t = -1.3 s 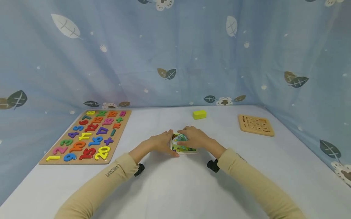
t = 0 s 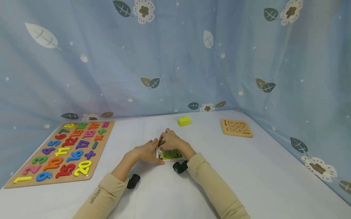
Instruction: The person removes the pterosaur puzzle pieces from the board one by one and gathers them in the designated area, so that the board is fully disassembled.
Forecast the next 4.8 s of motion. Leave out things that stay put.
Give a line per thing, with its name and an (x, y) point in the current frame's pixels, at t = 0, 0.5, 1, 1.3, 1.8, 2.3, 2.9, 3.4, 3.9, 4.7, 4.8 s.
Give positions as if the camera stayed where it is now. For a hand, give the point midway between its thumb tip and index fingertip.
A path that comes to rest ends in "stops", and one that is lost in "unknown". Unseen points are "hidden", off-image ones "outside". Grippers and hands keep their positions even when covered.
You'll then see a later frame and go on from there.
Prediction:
puzzle piece with brown and yellow pattern: (162, 142) (162, 141) (163, 142) (164, 143) (163, 142) (163, 142) (164, 141) (180, 139) (187, 141) stops
right hand: (158, 147) (158, 146) (159, 146) (160, 146) (160, 147) (159, 146) (162, 144) (177, 143) (185, 145) stops

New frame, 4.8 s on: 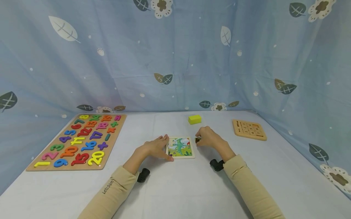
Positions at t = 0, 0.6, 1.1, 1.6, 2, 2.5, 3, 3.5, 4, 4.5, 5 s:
right hand: (196, 142) (181, 139) (171, 141) stops

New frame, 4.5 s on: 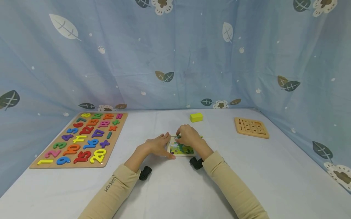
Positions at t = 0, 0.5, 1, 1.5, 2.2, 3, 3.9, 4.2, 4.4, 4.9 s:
puzzle piece with teal pattern: (179, 136) (179, 136) (180, 135) (190, 134) (204, 134) (209, 136) (209, 137) hidden hidden hidden
right hand: (175, 139) (175, 139) (177, 137) (187, 137) (203, 136) (208, 139) (209, 139) (205, 137) (200, 137) (188, 138)

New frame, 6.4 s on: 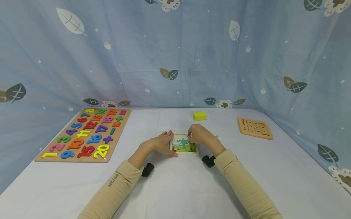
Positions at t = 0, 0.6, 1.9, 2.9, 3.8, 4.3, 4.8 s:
pale puzzle piece with red spot: (190, 136) (191, 136) (191, 137) (190, 136) (199, 134) (208, 133) (218, 134)
right hand: (187, 140) (187, 140) (187, 139) (186, 139) (196, 136) (206, 136) (216, 137)

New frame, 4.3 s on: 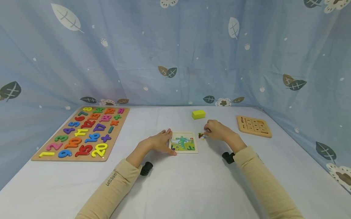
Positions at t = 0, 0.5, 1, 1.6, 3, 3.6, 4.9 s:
pale puzzle piece with red spot: (207, 131) (217, 132) (221, 134) (224, 135) (225, 134) (223, 134) hidden
right hand: (205, 135) (214, 135) (220, 136) (222, 138) (222, 137) (218, 135) (195, 138)

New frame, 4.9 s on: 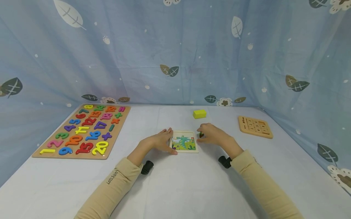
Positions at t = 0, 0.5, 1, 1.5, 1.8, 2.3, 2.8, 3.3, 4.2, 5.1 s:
puzzle piece with pale blue and green pattern: (176, 141) (176, 141) (176, 141) (177, 140) (177, 138) (177, 138) (177, 138) (176, 137) (191, 135) (198, 139)
right hand: (196, 138) (183, 139) (176, 142) (174, 144) (174, 143) (172, 142) (172, 142) (172, 141) (186, 140) (196, 143)

